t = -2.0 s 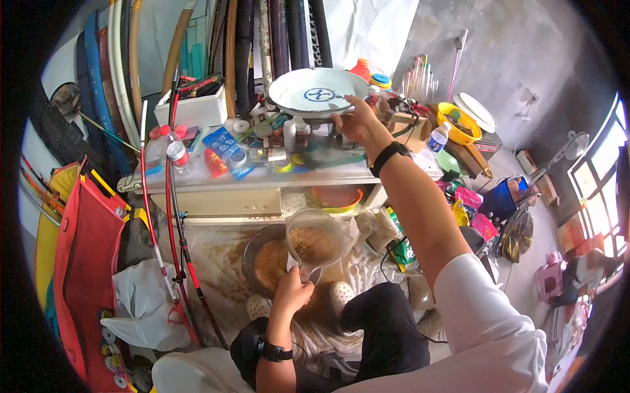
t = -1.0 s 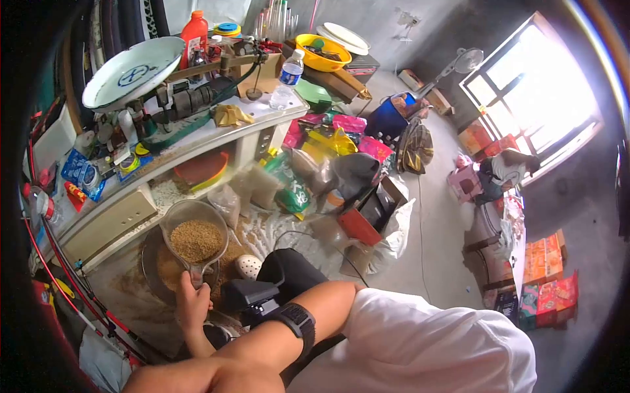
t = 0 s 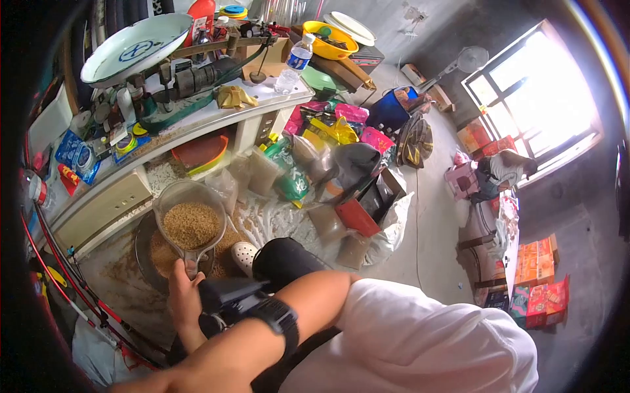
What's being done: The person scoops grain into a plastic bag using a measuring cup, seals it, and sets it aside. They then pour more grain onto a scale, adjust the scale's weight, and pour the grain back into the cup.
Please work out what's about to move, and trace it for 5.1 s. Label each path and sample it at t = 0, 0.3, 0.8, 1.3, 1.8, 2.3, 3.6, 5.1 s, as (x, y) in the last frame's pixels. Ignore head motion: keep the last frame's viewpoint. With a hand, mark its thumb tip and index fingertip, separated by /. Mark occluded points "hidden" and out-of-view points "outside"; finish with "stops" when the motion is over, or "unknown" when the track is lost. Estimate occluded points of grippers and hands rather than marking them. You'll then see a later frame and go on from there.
clear plastic measuring cup: (189, 217) (188, 217) (200, 188) (212, 182) (239, 181) (236, 177) (156, 185) (132, 244)
small clear plastic bag: hidden hidden (186, 239) (186, 239) (186, 239) (187, 234) (176, 275) (161, 291)

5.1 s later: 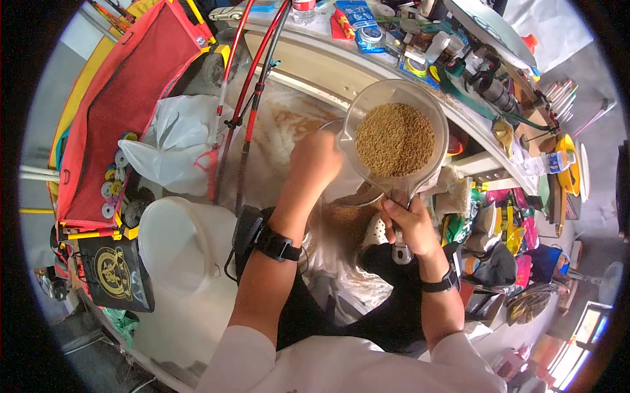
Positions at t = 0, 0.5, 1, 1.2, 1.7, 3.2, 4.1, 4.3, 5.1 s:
clear plastic measuring cup: (396, 133) (395, 137) (394, 138) (393, 138) (391, 138) (384, 141) (432, 124) (412, 116) (421, 114)
small clear plastic bag: (345, 177) (348, 179) (349, 180) (349, 181) (348, 182) (352, 174) (370, 174) (372, 176) (372, 203)
left hand: (330, 151)/(328, 148) (334, 150)/(333, 149) (334, 153)/(335, 147) (333, 154)/(335, 148) (334, 152)/(335, 147) (340, 156)/(338, 153) (354, 151)/(355, 147) (359, 152)/(363, 149) (365, 179)/(376, 152)
right hand: (388, 199)/(388, 211) (387, 201)/(392, 222) (387, 201)/(393, 215) (386, 202)/(393, 214) (385, 203)/(391, 207) (375, 207)/(386, 203) (393, 182)/(410, 178) (390, 179)/(405, 177) (377, 180)/(380, 174)

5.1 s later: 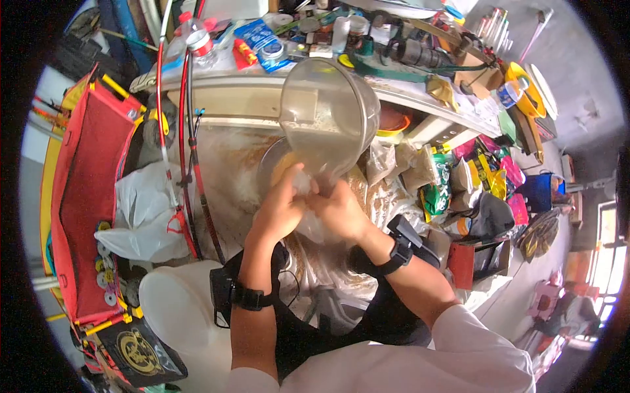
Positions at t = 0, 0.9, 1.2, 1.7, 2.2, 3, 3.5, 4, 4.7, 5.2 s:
clear plastic measuring cup: (329, 113) (307, 129) (301, 136) (326, 137) (314, 155) (319, 148) (302, 156) (317, 140) (307, 153) (314, 136)
small clear plastic bag: (315, 218) (326, 237) (329, 240) (343, 243) (337, 264) (344, 253) (349, 243) (347, 240) (352, 250) (350, 242)
left hand: (302, 197)/(302, 167) (300, 200)/(307, 196) (305, 211)/(310, 196) (306, 218)/(308, 207) (301, 233)/(306, 235) (314, 219)/(314, 225) (322, 208)/(321, 214) (323, 207)/(321, 215) (329, 213)/(319, 225) (329, 213)/(318, 226)
right hand: (308, 196)/(311, 189) (311, 219)/(312, 217) (319, 223)/(317, 218) (345, 232)/(341, 218) (336, 246)/(338, 235) (338, 240)/(350, 227) (346, 231)/(355, 219) (345, 220)/(354, 212) (348, 237)/(348, 220) (341, 222)/(348, 210)

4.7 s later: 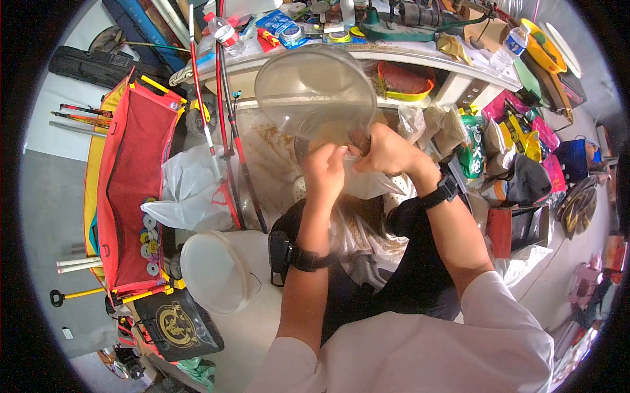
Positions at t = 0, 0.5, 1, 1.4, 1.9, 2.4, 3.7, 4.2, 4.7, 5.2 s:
clear plastic measuring cup: (316, 93) (323, 82) (341, 67) (353, 60) (341, 64) (330, 75) (324, 79) (337, 70) stops
small clear plastic bag: (367, 180) (366, 174) (365, 170) (364, 167) (365, 169) (365, 170) (363, 174) (360, 170) (357, 168) (354, 166)
left hand: (344, 147)/(336, 159) (343, 146)/(335, 160) (341, 143)/(340, 149) (344, 149)/(346, 146) (345, 150)/(346, 150) (342, 150)/(343, 148) (343, 157)/(341, 156) (342, 153)/(343, 152) (338, 150)/(340, 148) (334, 151)/(333, 154)
right hand: (360, 164)/(360, 150) (356, 155)/(362, 145) (351, 149)/(362, 138) (350, 139)/(365, 133) (351, 143)/(364, 136) (361, 154)/(368, 140) (354, 149)/(362, 140) (350, 144)/(359, 138) stops

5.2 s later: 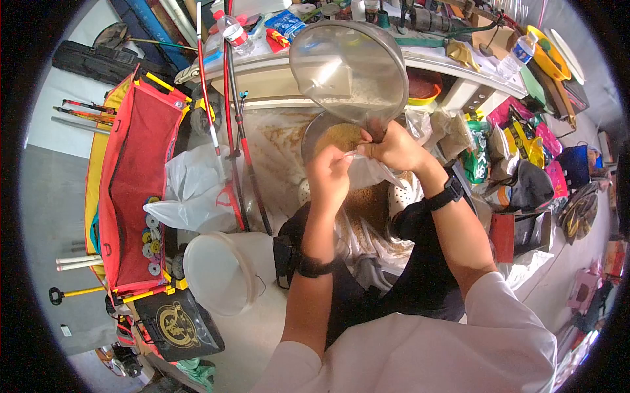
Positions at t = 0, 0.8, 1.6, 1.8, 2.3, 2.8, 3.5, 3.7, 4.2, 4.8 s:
clear plastic measuring cup: (349, 73) (348, 76) (334, 111) (339, 119) (341, 151) (349, 161) (352, 150) (353, 146) (350, 144) (349, 137)
small clear plastic bag: (367, 171) (367, 179) (363, 190) (358, 195) (361, 211) (365, 222) (373, 226) (369, 222) stops
left hand: (347, 155)/(346, 158) (349, 162)/(348, 160) (344, 173)/(344, 171) (344, 179)/(341, 177) (346, 197)/(342, 191) (342, 202)/(340, 197) (354, 204)/(352, 200) (349, 202)/(348, 198) (348, 201)/(346, 199) (354, 210)/(350, 200)
right hand: (361, 149)/(371, 141) (358, 156)/(371, 146) (362, 178)/(366, 163) (368, 181)/(372, 171) (385, 199)/(391, 190) (382, 218)/(394, 209) (374, 210)/(386, 201) (371, 212)/(383, 206) (373, 211)/(379, 198) (369, 203)/(371, 198)

